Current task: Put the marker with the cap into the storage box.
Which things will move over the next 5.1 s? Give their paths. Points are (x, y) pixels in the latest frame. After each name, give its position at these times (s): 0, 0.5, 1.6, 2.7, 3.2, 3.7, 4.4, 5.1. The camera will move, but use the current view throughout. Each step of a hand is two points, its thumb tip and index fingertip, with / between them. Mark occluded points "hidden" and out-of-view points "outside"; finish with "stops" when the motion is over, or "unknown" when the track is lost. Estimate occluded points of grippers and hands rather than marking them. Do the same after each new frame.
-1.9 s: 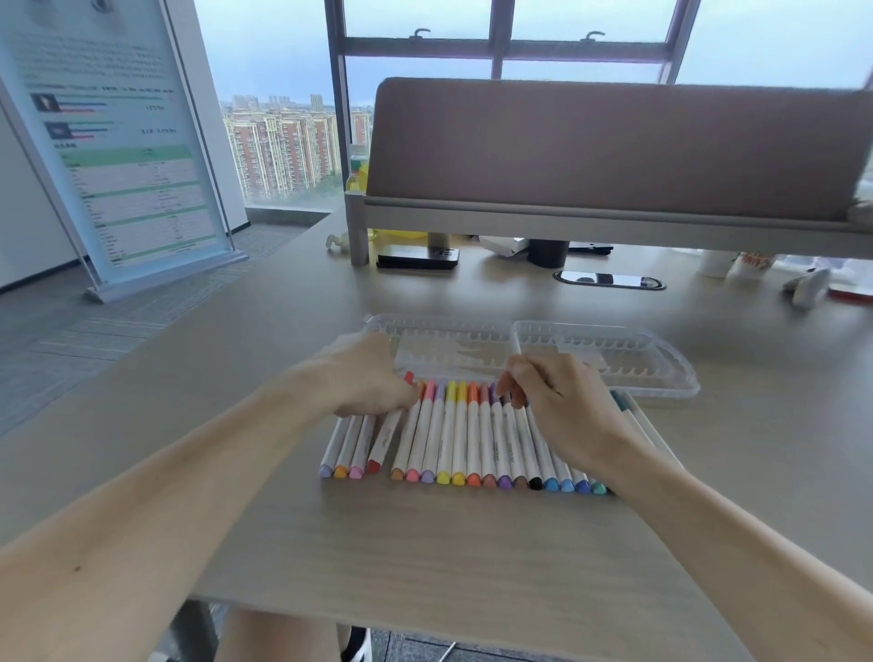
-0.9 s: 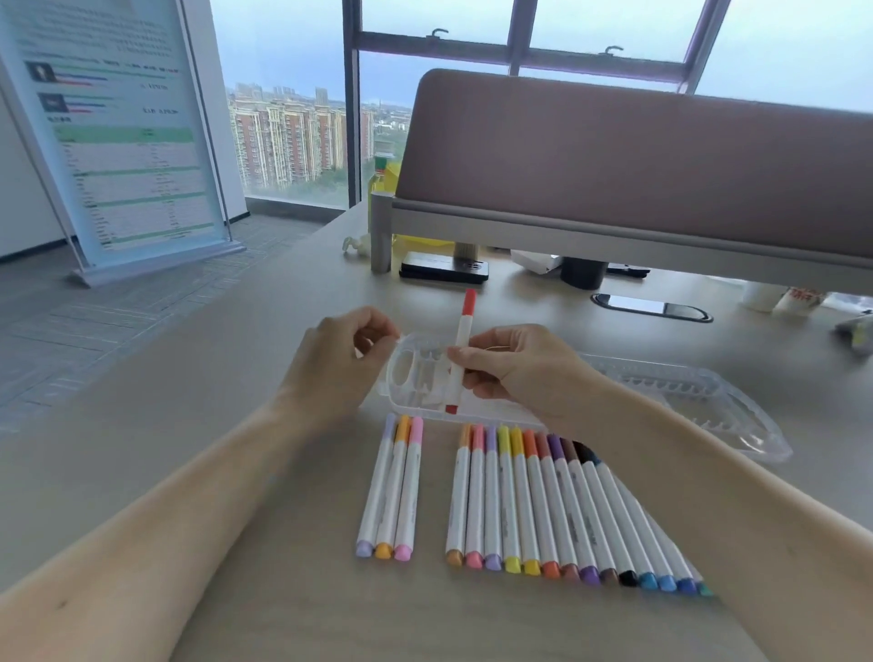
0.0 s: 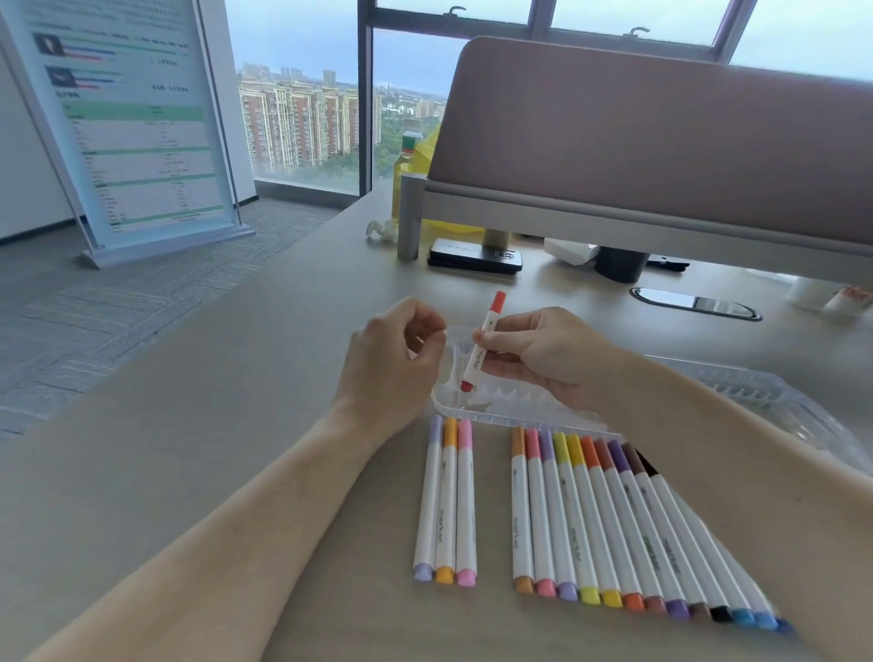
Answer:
white marker with red cap: (483, 341) (466, 365) (465, 381) stops
white marker with dusty rose cap: (628, 525) (628, 525) (628, 525) (628, 525) (628, 525) (619, 525) (550, 392) (522, 352)
left hand: (442, 335)/(445, 330) (470, 365)/(466, 344) (473, 360)/(488, 353) (479, 338)/(500, 395) (489, 347)/(516, 411) (472, 336)/(493, 366) (472, 332)/(495, 364) (457, 319)/(483, 349)
right hand: (477, 340)/(473, 342) (449, 353)/(471, 369) (495, 336)/(501, 356) (604, 419)/(613, 464) (626, 421)/(634, 459) (584, 466)/(637, 481) (553, 368)/(538, 374) (502, 326)/(504, 347)

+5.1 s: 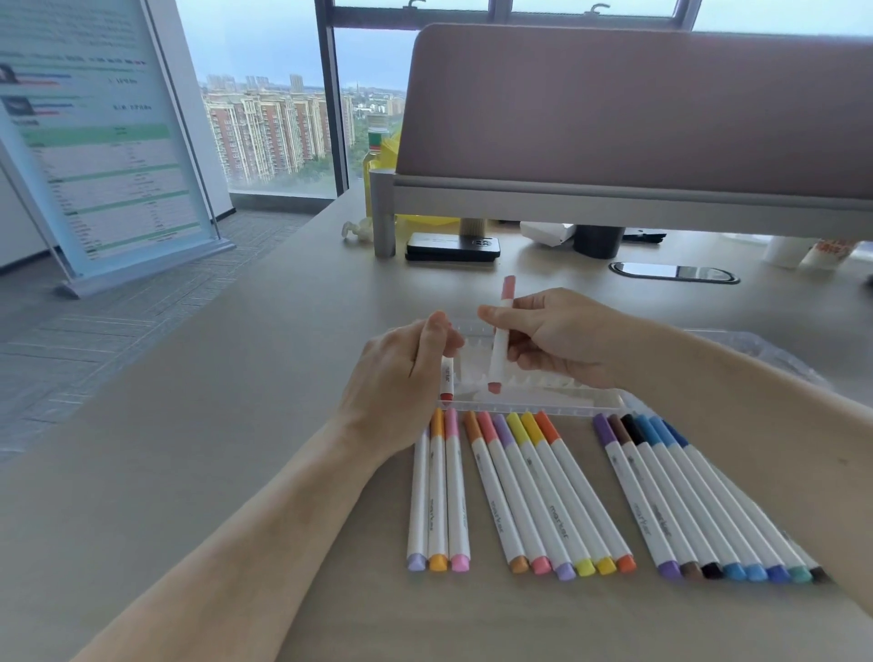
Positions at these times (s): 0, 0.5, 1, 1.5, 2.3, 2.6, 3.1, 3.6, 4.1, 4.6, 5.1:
white marker with dusty rose cap: (501, 336) (479, 348) (461, 357) stops
white marker with red-orange cap: (584, 491) (584, 491) (584, 491) (584, 491) (584, 491) (584, 491) (584, 460) (544, 381) (500, 335) (490, 335) (467, 336)
left hand: (432, 309)/(463, 337) (468, 356)/(458, 337) (467, 369)/(455, 351) (462, 362)/(468, 333) (427, 337)/(455, 333) (421, 332)/(439, 334) (425, 339)/(439, 337) (427, 341)/(442, 341) (428, 340)/(443, 339) (471, 333)/(463, 339) (475, 347)/(467, 374)
right hand: (479, 312)/(483, 332) (450, 315)/(477, 346) (443, 324)/(473, 360) (456, 350)/(472, 366) (539, 423)/(571, 437) (541, 441)/(575, 453) (533, 402)/(556, 427) (537, 347)/(515, 358) (481, 310)/(479, 322) (459, 304)/(473, 329) (465, 319)/(460, 328)

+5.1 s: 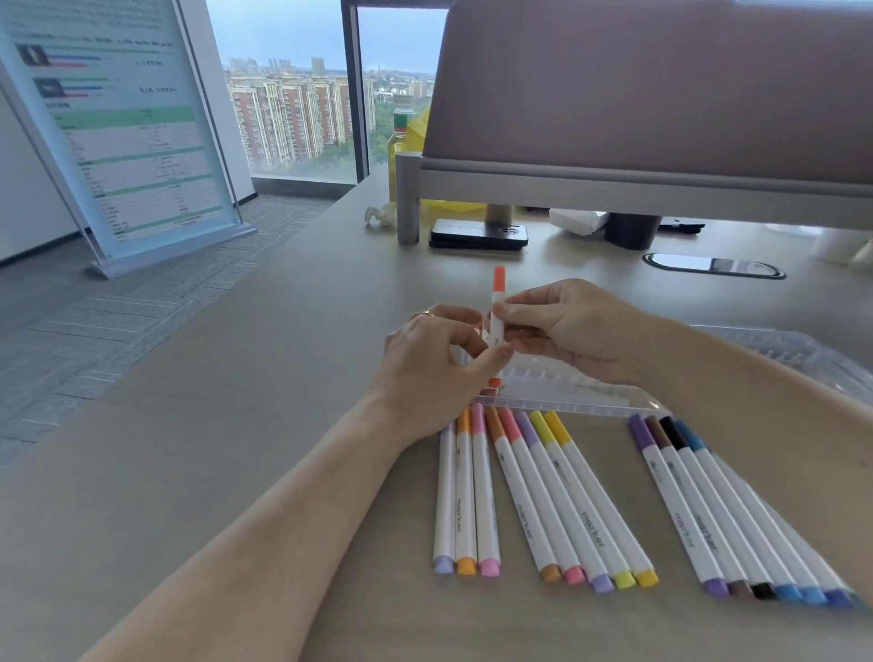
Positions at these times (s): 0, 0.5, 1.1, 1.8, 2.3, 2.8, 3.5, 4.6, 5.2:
white marker with red-orange cap: (496, 329) (504, 349) stops
white marker with coral pink cap: (539, 496) (539, 496) (539, 496) (539, 496) (539, 496) (538, 484) (529, 343) (521, 359) (519, 358)
left hand: (506, 340)/(496, 368) (480, 342)/(461, 326) (523, 363)/(485, 335) (488, 335)/(494, 334) (482, 339)/(485, 334) stops
right hand: (495, 311)/(488, 320) (498, 338)/(499, 349) (500, 350)/(506, 351) (503, 332)/(514, 336) (505, 435)/(527, 441) (500, 430)/(542, 436) (522, 321)/(511, 332) (501, 341)/(521, 349) (512, 357)/(527, 353)

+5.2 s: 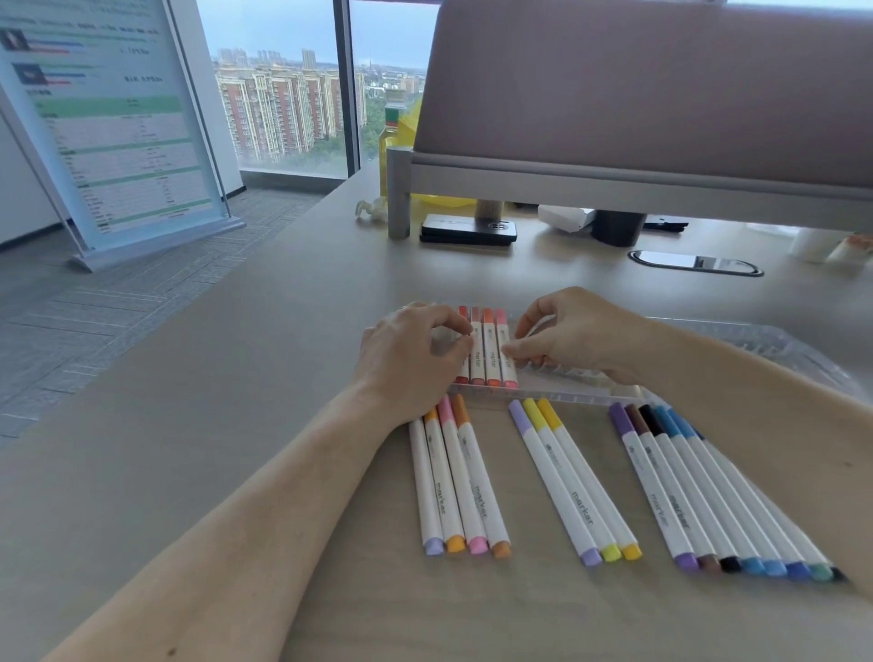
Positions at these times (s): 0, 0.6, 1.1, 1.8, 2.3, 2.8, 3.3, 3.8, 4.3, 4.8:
white marker with light pink cap: (461, 475) (461, 475) (486, 465) (527, 332) (565, 327) (539, 332) (534, 344) (538, 344) (543, 343) (560, 342)
left hand: (471, 333)/(473, 329) (438, 323)/(467, 325) (441, 323)/(468, 328) (450, 320)/(472, 324) (476, 321)/(496, 328) (502, 329)/(508, 313) (526, 353)/(517, 315) (536, 348)/(520, 319) (539, 347)/(522, 324) (464, 330)/(497, 329)
right hand: (499, 348)/(514, 344) (428, 412)/(463, 419) (443, 405)/(486, 402) (515, 300)/(511, 317) (542, 289)/(539, 321) (524, 318)/(517, 342) (518, 348)/(521, 330) (515, 350)/(522, 321) (512, 348)/(519, 325) (566, 357)/(551, 333)

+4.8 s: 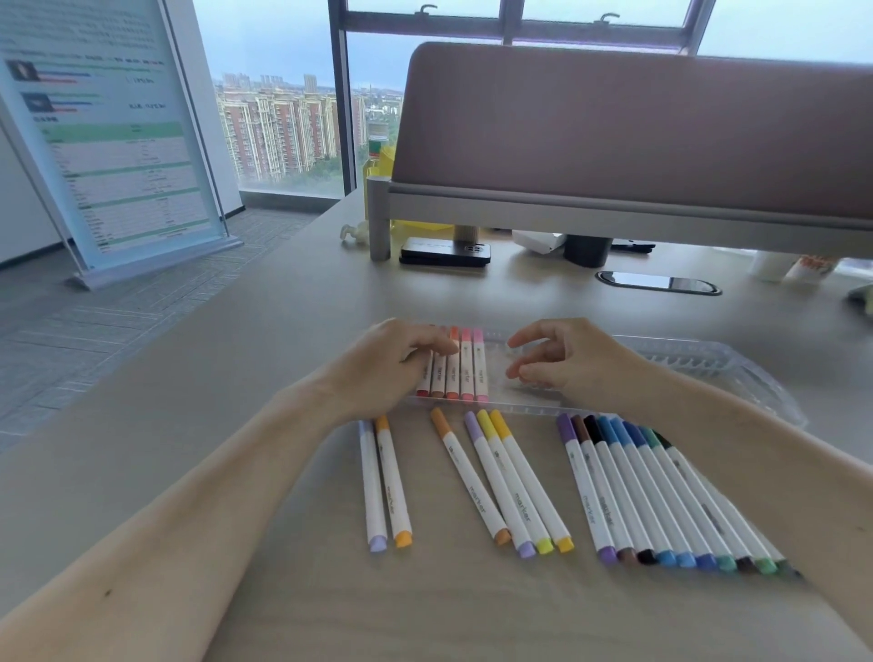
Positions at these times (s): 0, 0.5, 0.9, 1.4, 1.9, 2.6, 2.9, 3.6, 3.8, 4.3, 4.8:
white marker with tan cap: (469, 476) (469, 476) (469, 476) (466, 447) (512, 353) (504, 353) (503, 360) (495, 362) stops
left hand: (426, 347)/(458, 347) (429, 327)/(458, 350) (415, 309)/(447, 345) (420, 314)/(450, 348) (425, 315)/(454, 351) (426, 310)/(456, 352) (428, 310)/(457, 354) (431, 311)/(457, 354) (430, 310)/(458, 353) (430, 311)/(459, 356) (393, 288)/(448, 347)
right hand: (520, 372)/(508, 350) (502, 363)/(491, 359) (433, 425)/(469, 424) (439, 401)/(476, 425) (504, 318)/(501, 344) (497, 343)/(491, 356) (496, 351)/(494, 363) (483, 351)/(497, 365) (485, 359)/(495, 367) (486, 366)/(496, 371) (449, 358)/(463, 368)

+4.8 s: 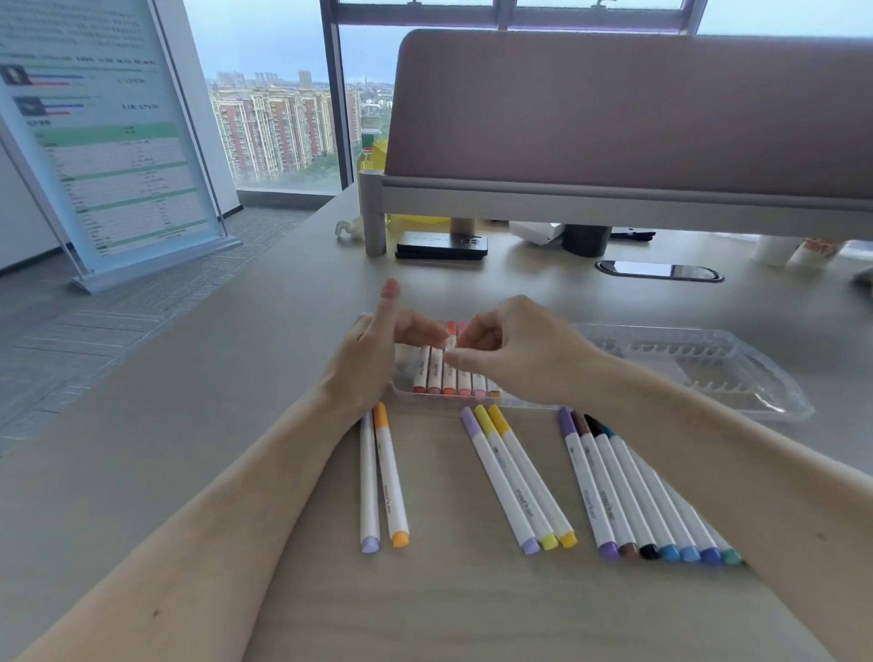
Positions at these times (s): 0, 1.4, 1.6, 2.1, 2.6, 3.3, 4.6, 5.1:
white marker with amber cap: (390, 475) (502, 344) (506, 350) (506, 360) stops
left hand: (386, 283)/(444, 342) (399, 286)/(451, 347) (400, 287)/(454, 346) (401, 285)/(454, 345) (401, 289)/(454, 347) (408, 290)/(455, 349) stops
right hand: (444, 353)/(458, 363) (495, 326)/(493, 341) (496, 331)/(498, 345) (497, 351)/(508, 339) (498, 354)/(508, 339) (492, 357)/(499, 339) (494, 344)/(495, 343) (494, 354)/(488, 328)

